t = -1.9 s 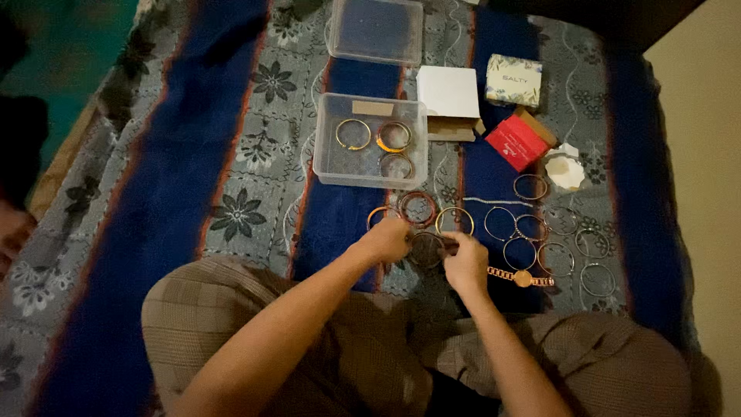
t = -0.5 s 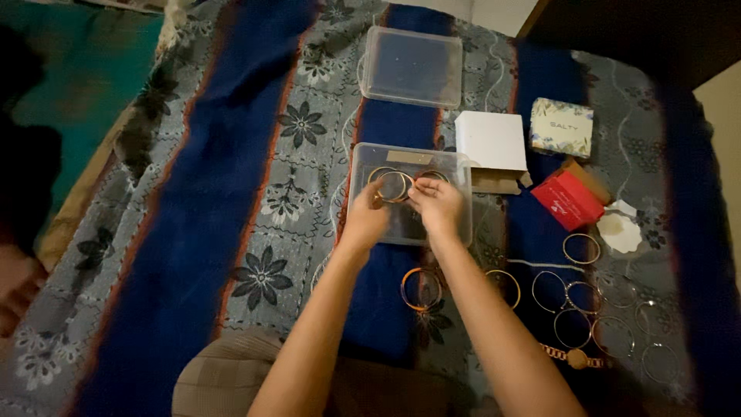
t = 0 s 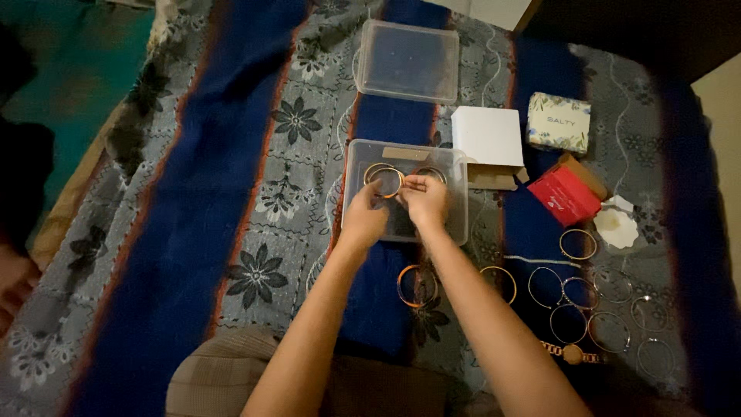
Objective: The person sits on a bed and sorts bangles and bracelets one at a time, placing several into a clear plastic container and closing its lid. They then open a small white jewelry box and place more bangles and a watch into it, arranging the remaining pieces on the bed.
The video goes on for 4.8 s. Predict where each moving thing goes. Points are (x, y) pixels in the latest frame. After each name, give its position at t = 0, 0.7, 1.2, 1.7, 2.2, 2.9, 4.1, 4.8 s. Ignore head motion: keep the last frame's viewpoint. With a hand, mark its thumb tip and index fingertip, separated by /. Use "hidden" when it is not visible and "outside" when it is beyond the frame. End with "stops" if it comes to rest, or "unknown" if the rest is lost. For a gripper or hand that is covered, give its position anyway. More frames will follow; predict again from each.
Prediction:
thin gold bangle: (497, 285) (497, 285) (497, 285) (497, 285) (496, 284) (492, 284) (463, 225) (396, 209)
left hand: (381, 210)/(377, 183) (397, 231)/(394, 188) (445, 260)/(460, 222) (471, 317)/(490, 286) (472, 336)/(493, 301) (471, 333)/(482, 290) (433, 239)/(445, 217) (368, 216)/(370, 213)
right hand: (400, 187)/(404, 180) (425, 223)/(430, 189) (474, 269)/(486, 228) (510, 305)/(514, 277) (508, 293)/(520, 283) (507, 296)/(518, 287) (486, 242)/(485, 239) (417, 215)/(419, 212)

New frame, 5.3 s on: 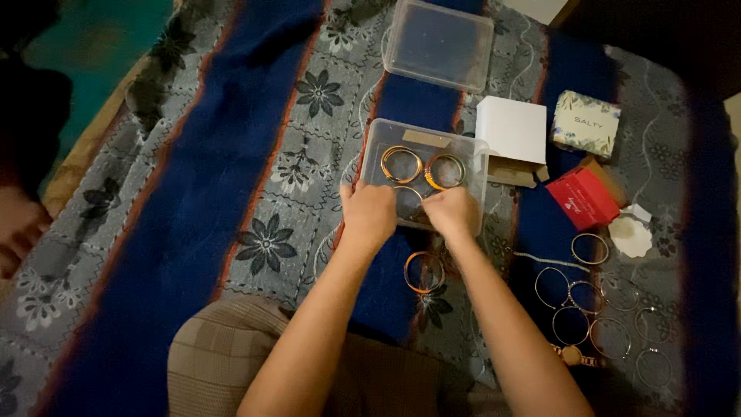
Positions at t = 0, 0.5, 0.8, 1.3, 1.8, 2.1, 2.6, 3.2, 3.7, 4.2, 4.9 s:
dark red bangle: (473, 260) (473, 260) (473, 260) (473, 260) (473, 260) (470, 255) (466, 252) (466, 253) (479, 258) (462, 203) (405, 200)
left hand: (385, 202)/(383, 204) (386, 207)/(385, 208) (386, 205)/(387, 206) (428, 216)/(426, 177) (457, 262)/(475, 240) (454, 274)/(464, 252) (439, 264)/(444, 246) (439, 263)/(438, 253) (457, 256)/(464, 248) (428, 203)/(441, 187) (385, 202)/(387, 202)
right hand: (427, 202)/(430, 203) (425, 205)/(423, 201) (433, 204)/(426, 195) (446, 220)/(459, 182) (490, 272)/(505, 242) (486, 278)/(493, 260) (481, 275)/(487, 259) (482, 272)/(489, 262) (498, 270)/(502, 261) (480, 215)/(486, 208) (424, 203)/(427, 196)

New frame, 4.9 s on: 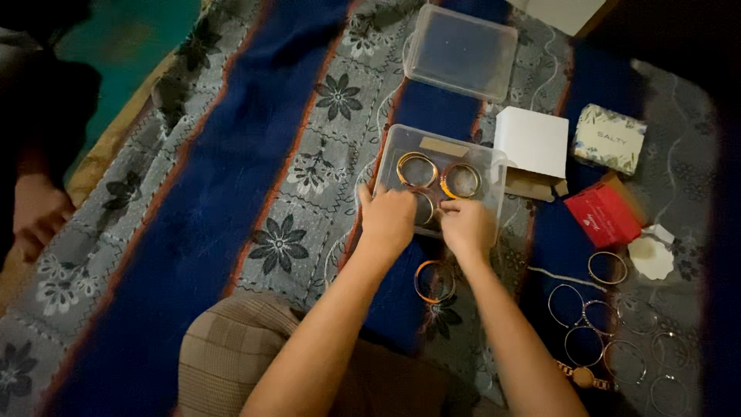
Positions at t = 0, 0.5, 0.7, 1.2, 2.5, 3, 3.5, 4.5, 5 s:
thin dark metal bangle: (478, 264) (478, 264) (478, 264) (478, 264) (478, 264) (482, 260) (483, 261) (508, 244) (440, 210)
left hand: (402, 210)/(403, 209) (403, 213)/(402, 214) (403, 214)/(402, 213) (435, 231)/(430, 176) (465, 290)/(473, 267) (458, 280)/(462, 263) (457, 279)/(459, 270) (476, 243)/(495, 222) (420, 201)/(425, 182)
right hand: (440, 212)/(443, 205) (436, 215)/(437, 209) (439, 215)/(435, 203) (452, 228)/(470, 192) (499, 286)/(506, 264) (494, 285)/(500, 262) (500, 280)/(503, 270) (527, 255)/(532, 246) (457, 205)/(462, 198)

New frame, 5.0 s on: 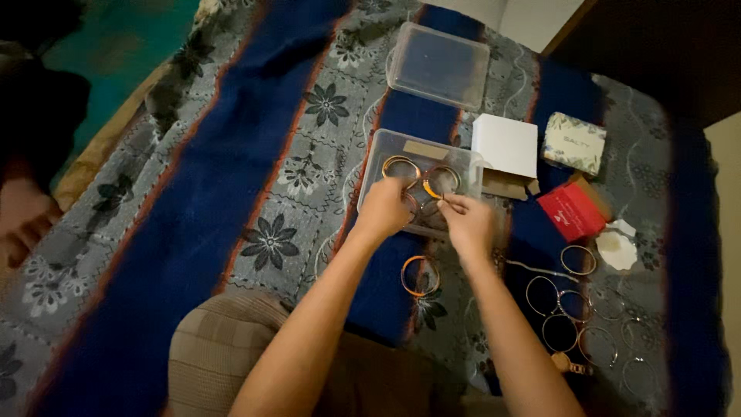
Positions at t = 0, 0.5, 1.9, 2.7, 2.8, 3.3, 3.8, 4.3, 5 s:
thin dark metal bangle: (425, 208) (408, 206) hidden (409, 208) stops
orange bangle: (420, 276) (420, 276) (420, 276) (420, 276) (425, 272) (422, 265) (421, 265) (428, 270) (456, 257)
left hand: (406, 199)/(410, 182) (398, 208)/(395, 205) (418, 215)/(426, 185) (427, 270)/(440, 244) (424, 271)/(433, 247) (405, 279)/(403, 267) (403, 275)/(398, 267) (408, 279)/(405, 273) (431, 261)/(444, 249)
right hand: (441, 203)/(446, 197) (424, 213)/(430, 208) (459, 237)/(472, 208) (460, 283)/(464, 267) (455, 284)/(463, 267) (447, 288)/(449, 273) (443, 291)/(445, 272) (448, 287)/(451, 275) (473, 274)/(474, 265)

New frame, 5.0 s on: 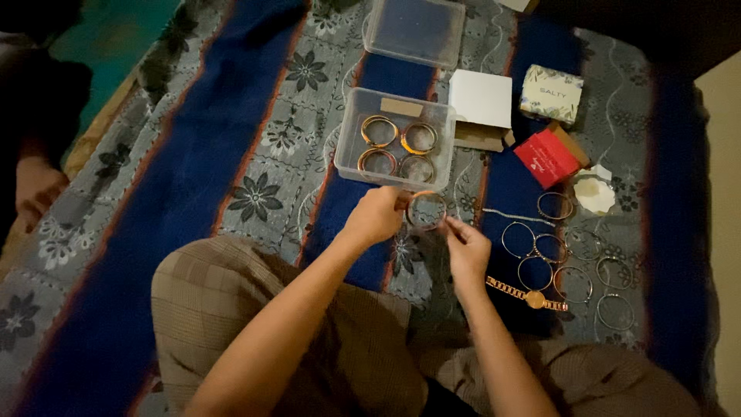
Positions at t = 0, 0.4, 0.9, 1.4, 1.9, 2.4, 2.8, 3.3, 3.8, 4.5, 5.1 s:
orange bangle: (426, 211) (428, 169) (420, 156) (416, 163) stops
left hand: (397, 210)/(410, 199) (397, 182)/(408, 163) (397, 172)/(400, 154) (401, 175)/(395, 167) (402, 177)/(392, 178) (403, 177)/(395, 167) (406, 180)/(402, 139) (426, 204)/(435, 164) (436, 230)/(448, 190) (435, 239)/(451, 202) (436, 241)/(452, 200)
right hand: (443, 225)/(445, 219) (448, 179)/(453, 174) (438, 164)/(444, 161) (428, 165)/(439, 161) (426, 171)/(440, 160) (426, 173)/(439, 153) (436, 196)/(454, 158) (452, 217)/(474, 180) (467, 229)/(494, 198) (480, 238)/(510, 208) (473, 240)/(505, 209)

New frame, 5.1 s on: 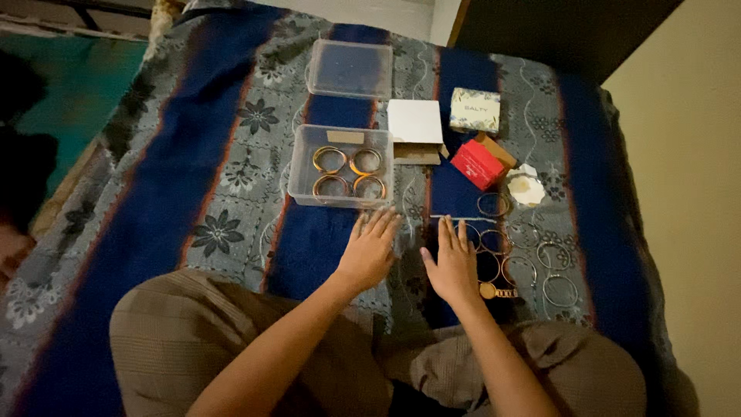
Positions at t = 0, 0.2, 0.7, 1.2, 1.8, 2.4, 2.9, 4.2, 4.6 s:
clear plastic lid: (350, 70) (350, 70) (350, 70) (350, 70) (351, 79) (351, 68) (351, 113) (344, 167) (343, 167)
left hand: (389, 254)/(397, 216) (385, 243)/(387, 204) (352, 164)/(344, 122) (326, 102)/(312, 76) (324, 105)/(315, 94) (313, 101)/(302, 75) (306, 146)/(294, 119) (295, 194)/(293, 173) (295, 191)/(291, 172)
right hand: (423, 250)/(445, 218) (421, 240)/(442, 207) (398, 167)/(418, 135) (387, 100)/(401, 86) (376, 92)/(382, 96) (386, 100)/(395, 84) (395, 148)/(411, 128) (382, 199)/(396, 180) (383, 197)/(394, 178)

